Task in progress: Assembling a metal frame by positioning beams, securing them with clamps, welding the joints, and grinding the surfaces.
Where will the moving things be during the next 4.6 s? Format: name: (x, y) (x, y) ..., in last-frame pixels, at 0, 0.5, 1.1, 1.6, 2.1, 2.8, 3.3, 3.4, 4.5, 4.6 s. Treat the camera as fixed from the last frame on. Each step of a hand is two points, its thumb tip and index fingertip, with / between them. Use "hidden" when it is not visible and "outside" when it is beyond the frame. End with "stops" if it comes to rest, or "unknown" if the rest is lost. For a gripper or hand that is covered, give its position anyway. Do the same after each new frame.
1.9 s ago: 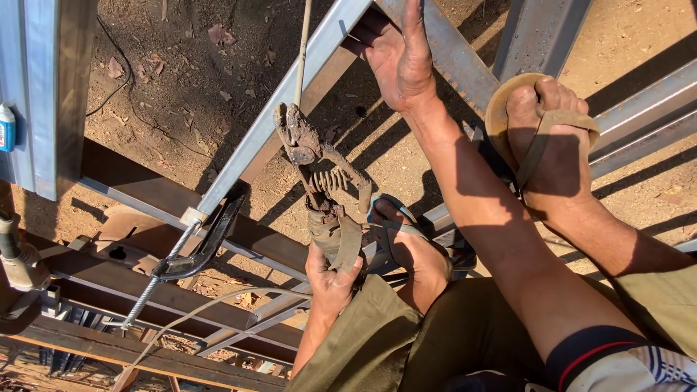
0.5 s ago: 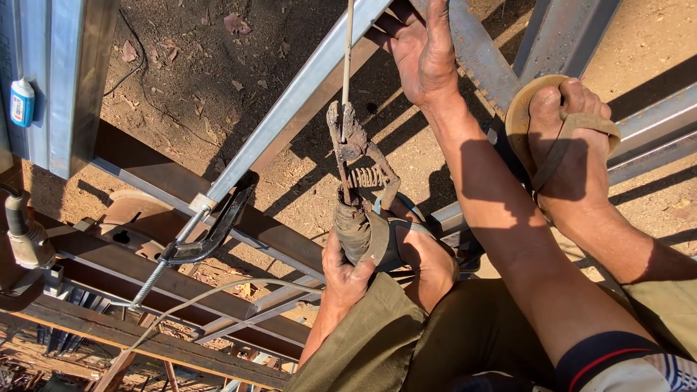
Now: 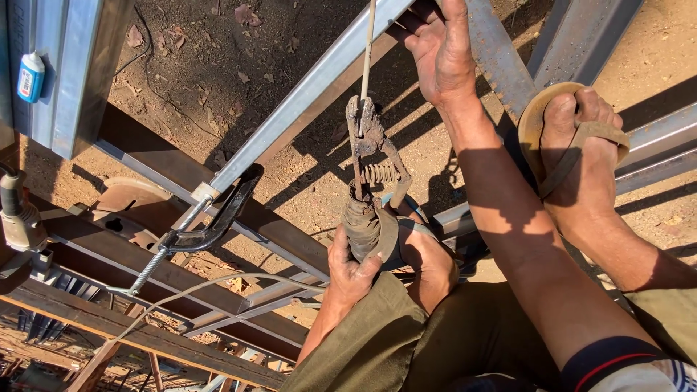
right hand: (462, 4)/outside (455, 5)/outside (458, 4)/outside (459, 3)/outside (456, 6)/outside (457, 1)/outside (474, 6)/outside (472, 3)/outside (455, 2)/(444, 4) (453, 3)/(441, 2)

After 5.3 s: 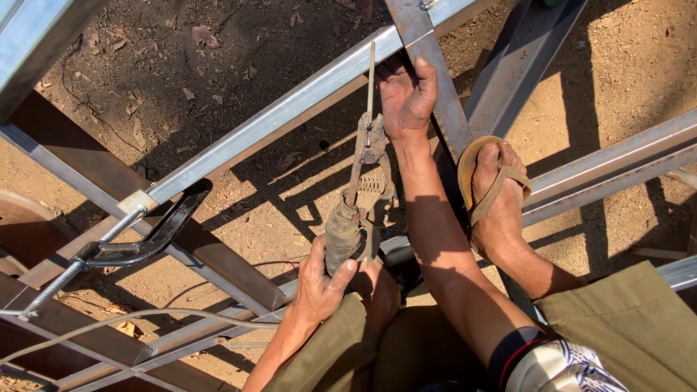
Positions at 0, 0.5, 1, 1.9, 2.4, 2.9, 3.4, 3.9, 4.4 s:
welding electrode holder with rod: (351, 204) (356, 198) (359, 194) (369, 182) (375, 182) (347, 200) (307, 207) (311, 206) (329, 205)
left hand: (351, 261)/(340, 234) (356, 256)/(344, 228) (359, 253)/(348, 224) (367, 242)/(354, 215) (371, 241)/(355, 215) (355, 253)/(337, 220) (330, 259)/(314, 229) (335, 268)/(319, 234) (350, 273)/(337, 249)
right hand: (418, 60)/(408, 60) (417, 59)/(401, 51) (420, 58)/(400, 55) (416, 62)/(399, 56) (415, 62)/(402, 52) (418, 61)/(402, 59) (423, 60)/(417, 64) (427, 63)/(425, 60) (367, 139)/(373, 124)

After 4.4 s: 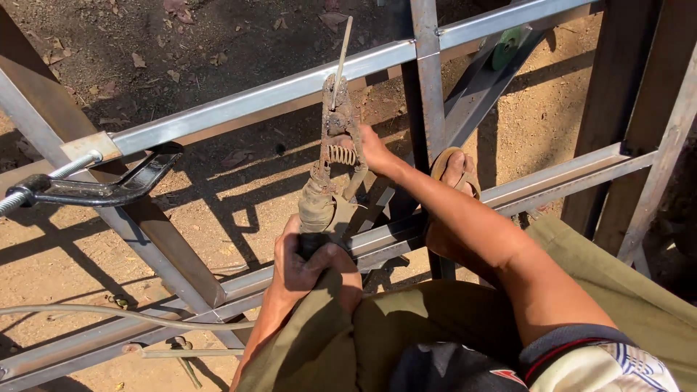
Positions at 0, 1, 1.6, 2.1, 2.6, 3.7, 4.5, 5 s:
welding electrode holder with rod: (323, 180) (467, 127) (548, 112) (611, 100) (512, 174) (520, 153) (481, 162) (472, 156)
left hand: (338, 246)/(323, 224) (464, 181)/(444, 152) (382, 184)/(377, 157) (333, 201)/(324, 189) (246, 266)/(230, 244) (272, 268)/(269, 246) outside outside
right hand: (344, 138)/(348, 127) (456, 161)/(424, 140) unknown

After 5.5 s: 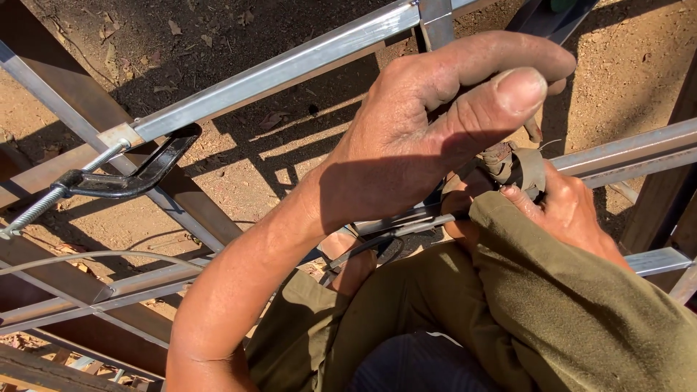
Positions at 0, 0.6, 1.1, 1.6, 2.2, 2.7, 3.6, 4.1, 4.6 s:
welding electrode holder with rod: (497, 163) (513, 163) (584, 144) (517, 169) (423, 205) (362, 186) (251, 162) (249, 162) (243, 158)
left hand: (525, 89)/(570, 68) (423, 143)/(452, 112) (233, 245)/(223, 228) (291, 220)/(296, 233) (277, 231)/(283, 235) (225, 247)/(228, 240) (212, 217)/(211, 224) stops
right hand: (507, 188)/(522, 157) (522, 196)/(536, 164) (596, 192)/(605, 152) unknown

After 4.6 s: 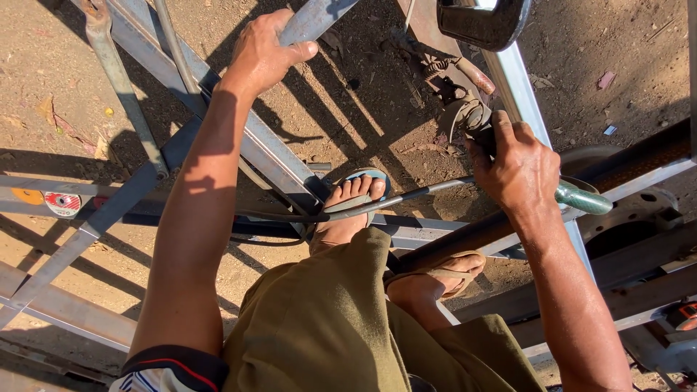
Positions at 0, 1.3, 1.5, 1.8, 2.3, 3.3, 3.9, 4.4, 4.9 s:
welding electrode holder with rod: (463, 109) (460, 118) (445, 154) (437, 164) (440, 169) (428, 181) (426, 185) (418, 186) (416, 189)
left hand: (313, 45)/(300, 41) (310, 43)/(301, 22) (308, 45)/(294, 43) (308, 55)/(298, 21) (270, 72)/(256, 12) (255, 82)/(243, 13) (261, 83)/(255, 12) (261, 78)/(260, 8) (261, 79)/(263, 8)
right hand: (468, 145)/(497, 109) (466, 148)/(494, 113) (461, 184)/(477, 148) (457, 201)/(469, 160) (454, 198)/(469, 166) (445, 218)/(457, 175) (439, 222)/(452, 179) (432, 206)/(445, 185) (429, 209)/(441, 186)

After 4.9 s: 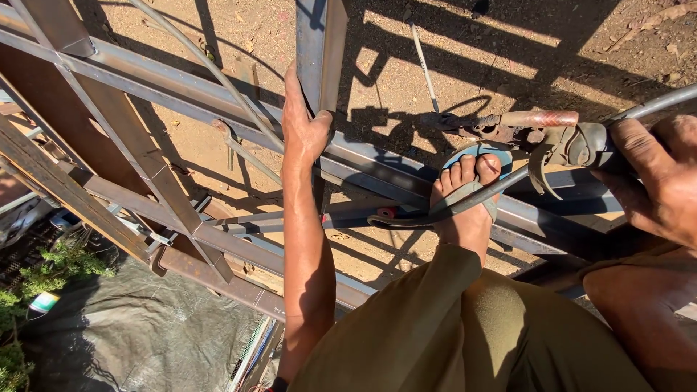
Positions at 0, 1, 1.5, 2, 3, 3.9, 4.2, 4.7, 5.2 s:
welding electrode holder with rod: (563, 144) (549, 147) (528, 151) (528, 149) (530, 144) (546, 146) (553, 141) (563, 138) (567, 139)
left hand: (322, 115)/(293, 59) (320, 118)/(294, 60) (318, 121)/(293, 65) (327, 122)/(290, 71) (326, 130)/(299, 95) (309, 111)/(302, 93) (328, 128)/(309, 95) (336, 134)/(309, 89) (334, 131)/(314, 85)
right hand: (598, 168)/(616, 125) (585, 178)/(604, 125) (583, 213)/(585, 140) (595, 153)/(583, 140) (581, 208)/(584, 121) (587, 193)/(599, 114) (598, 190)/(609, 110) (595, 182)/(623, 103) (602, 183)/(627, 105)

